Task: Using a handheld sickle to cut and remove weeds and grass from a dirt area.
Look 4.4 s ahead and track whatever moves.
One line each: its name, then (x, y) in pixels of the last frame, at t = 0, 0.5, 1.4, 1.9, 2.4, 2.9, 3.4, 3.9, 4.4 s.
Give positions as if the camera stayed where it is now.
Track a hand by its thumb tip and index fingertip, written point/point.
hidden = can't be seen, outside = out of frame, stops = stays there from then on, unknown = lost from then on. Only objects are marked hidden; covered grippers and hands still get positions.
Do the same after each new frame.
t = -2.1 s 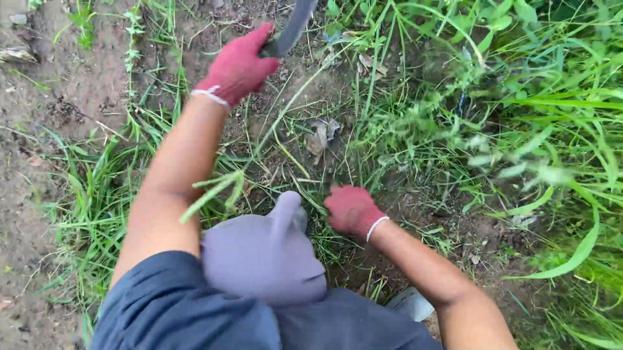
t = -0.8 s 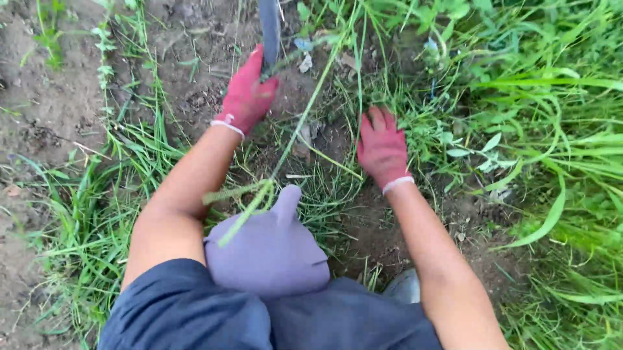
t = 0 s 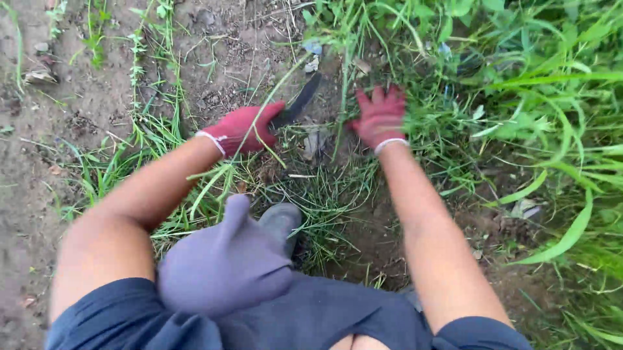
sickle with dark curved blade: (295, 105) (349, 113) (356, 151) (300, 89) (382, 87) (386, 94) (380, 46) (383, 89) (391, 109)
bunch of leafy weeds and grass: (409, 107) (421, 118) (416, 115) (423, 113) (421, 125) (427, 132) (424, 134) (425, 152) (424, 159)
left hand: (273, 139)/(281, 101) (343, 147)/(340, 119) (344, 176)/(344, 146) (322, 133)/(308, 105) (350, 115)/(363, 91) (360, 87)/(360, 66) (376, 86)/(379, 54) (347, 119)/(365, 101) (363, 114)/(369, 91)
right hand: (343, 121)/(356, 85) (388, 113)/(389, 105) (388, 110)/(392, 108) (393, 109)/(400, 108) (388, 132)/(393, 121) (387, 138)/(390, 127) (387, 144)/(388, 132) (394, 164)/(393, 152) (393, 183)/(392, 171)

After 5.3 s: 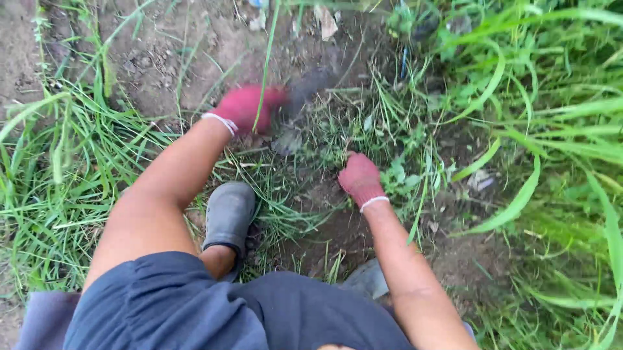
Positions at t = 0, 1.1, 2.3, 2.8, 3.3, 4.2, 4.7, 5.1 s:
sickle with dark curved blade: (302, 90) (250, 35) (254, 57) (314, 124) (292, 86) (345, 40) outside (372, 60)
bunch of leafy weeds and grass: (370, 144) (385, 163) (411, 144) (411, 144) (411, 144) hidden hidden hidden
tuft of grass with roots: hidden hidden hidden (400, 87) (400, 87) (414, 59) (407, 83) (414, 85)
left hand: (273, 88)/(279, 62) (256, 77)/(252, 48) (271, 111)/(264, 87) (282, 139)/(289, 129) (267, 127)/(268, 115) (317, 69)/(330, 36) (336, 35)/outside (343, 86)/(360, 55)
right hand: (349, 172)/(349, 156) (380, 199)/(363, 184) (350, 127)/(347, 118) (357, 140)/(358, 126) (363, 169)/(361, 161) (387, 60)/(397, 48) (385, 78)/(386, 79) (389, 80)/(393, 81)

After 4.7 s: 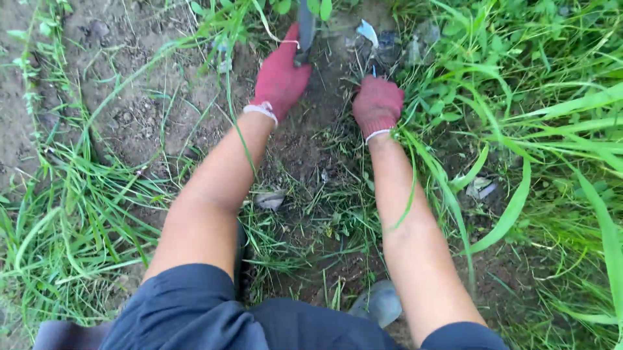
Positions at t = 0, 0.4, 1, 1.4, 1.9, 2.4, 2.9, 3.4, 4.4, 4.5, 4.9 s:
sickle with dark curved blade: (306, 29) (348, 81) (335, 102) (333, 49) (340, 113) (323, 94) (302, 105) (323, 123) (330, 172) (328, 160) (317, 110)
tuft of grass with roots: (389, 97) (396, 99) (390, 104) (392, 114) (384, 119) (411, 154) (362, 144) (371, 153) (388, 174) (388, 174) (422, 179)
left hand: (304, 64)/(295, 20) (322, 110)/(334, 78) (314, 117)/(336, 86) (322, 91)/(326, 52) (323, 130)/(341, 93) (313, 140)/(312, 98) (302, 142)/(292, 111) (312, 170)/(310, 138) (317, 197)/(322, 165) (306, 191)/(311, 160) (338, 154)/(321, 118)
right hand: (366, 95)/(369, 96) (370, 97)/(375, 97) (373, 102)/(378, 102) (380, 110)/(383, 109) (375, 126)/(379, 123) (345, 143)/(367, 115) (372, 147)/(369, 137) (384, 159)/(381, 144) (367, 149)/(381, 127) (361, 168)/(377, 133) (417, 168)/(412, 165)

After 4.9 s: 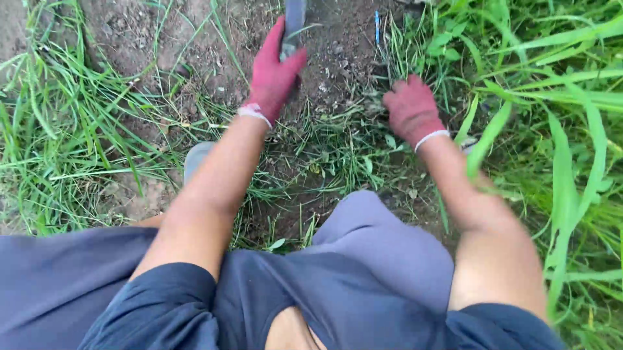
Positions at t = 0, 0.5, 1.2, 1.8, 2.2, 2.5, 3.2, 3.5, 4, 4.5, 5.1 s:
sickle with dark curved blade: (294, 21) (334, 100) (331, 107) (336, 97) (340, 96) (283, 28) (315, 88) (303, 49) (302, 34) (347, 105) (337, 120)
tuft of grass with roots: (385, 99) (395, 115) (389, 94) (385, 112) (411, 97) (405, 106) (393, 102) (377, 89) (390, 107) (400, 103) (397, 119)
left hand: (312, 73)/(300, 34) (306, 128)/(321, 95) (310, 118)/(315, 90) (307, 113)/(314, 86) (310, 107)/(320, 70) (303, 77)/(294, 45) (299, 122)/(304, 95) (291, 91)/(286, 59) (308, 96)/(312, 65) (312, 128)/(334, 106) (300, 142)/(319, 118)
right hand: (395, 107)/(391, 104) (404, 129)/(403, 123) (387, 115)/(396, 96) (402, 121)/(398, 113) (430, 114)/(425, 105) (414, 121)/(420, 105) (372, 93)/(361, 76) (371, 94)/(367, 91) (404, 118)/(400, 114) (411, 119)/(410, 107) (411, 135)/(407, 132)

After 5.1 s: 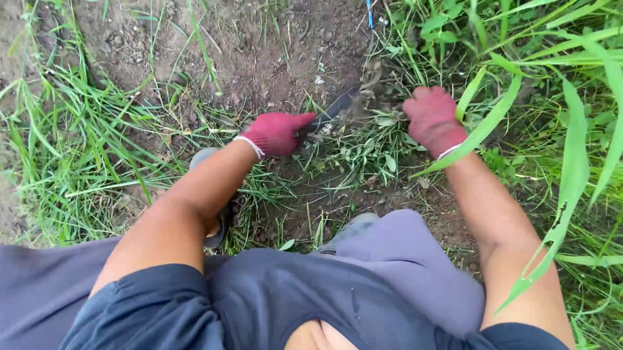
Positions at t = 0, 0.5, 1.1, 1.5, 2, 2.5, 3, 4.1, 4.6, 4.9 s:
sickle with dark curved blade: (333, 110) (330, 75) (274, 40) (218, 1) (245, 57) outside outside (345, 11) (347, 14) outside
tuft of grass with roots: (397, 102) (400, 102) (392, 123) (366, 127) (370, 80) hidden hidden hidden hidden hidden
clump of green weeds: hidden hidden hidden hidden outside outside (405, 7) (396, 26) (406, 90) (397, 66)
left hand: (297, 136)/(314, 110) (297, 115)/(313, 83) (238, 63)/(250, 47) (198, 42)/(213, 0) (210, 77)/(229, 56) (221, 17)/outside (309, 2)/outside (314, 20)/outside (316, 48)/(332, 13) (304, 29)/(310, 23)
right hand: (413, 118)/(409, 115) (413, 119)/(406, 106) (405, 132)/(403, 129) (381, 143)/(380, 131) (306, 102)/(321, 82) (385, 3)/outside (380, 13)/(381, 16) (384, 33)/(392, 33) (376, 95)/(385, 90) (392, 18)/outside

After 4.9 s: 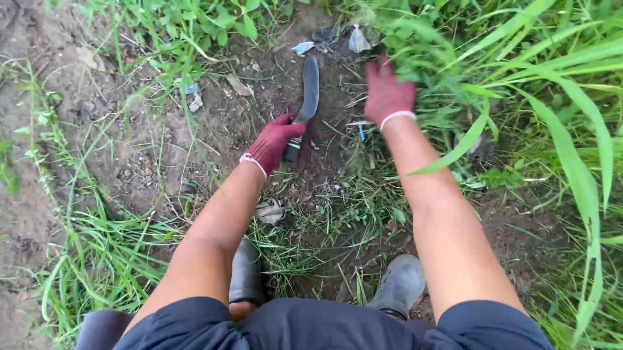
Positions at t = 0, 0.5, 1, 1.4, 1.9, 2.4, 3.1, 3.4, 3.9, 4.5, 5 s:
sickle with dark curved blade: (307, 102) (377, 27) (396, 41) (388, 82) (360, 82) (347, 98) (378, 147) (373, 122) (374, 135) (373, 157) (352, 118)
clump of green weeds: (394, 131) (416, 103) (418, 113) (413, 140) (420, 160) (425, 162) (430, 181) (432, 178) (450, 173) (406, 210) (399, 206)
left hand: (306, 128)/(307, 120) (369, 72)/(362, 33) (382, 86)/(391, 56) (369, 101)/(375, 74) (344, 123)/(346, 92) (329, 133)/(332, 98) (361, 153)/(368, 122) (351, 150)/(348, 118) (346, 167)/(358, 137) (340, 178)/(362, 154) (337, 162)/(339, 131)
right hand: (377, 97)/(375, 65) (399, 111)/(401, 115) (399, 120)/(399, 122) (399, 167)/(399, 169) (405, 191)/(407, 185) (362, 163)/(368, 126) (401, 204)/(402, 197) (406, 196)/(407, 185) (418, 165)/(430, 138) (386, 221)/(382, 215) (397, 215)/(397, 212)

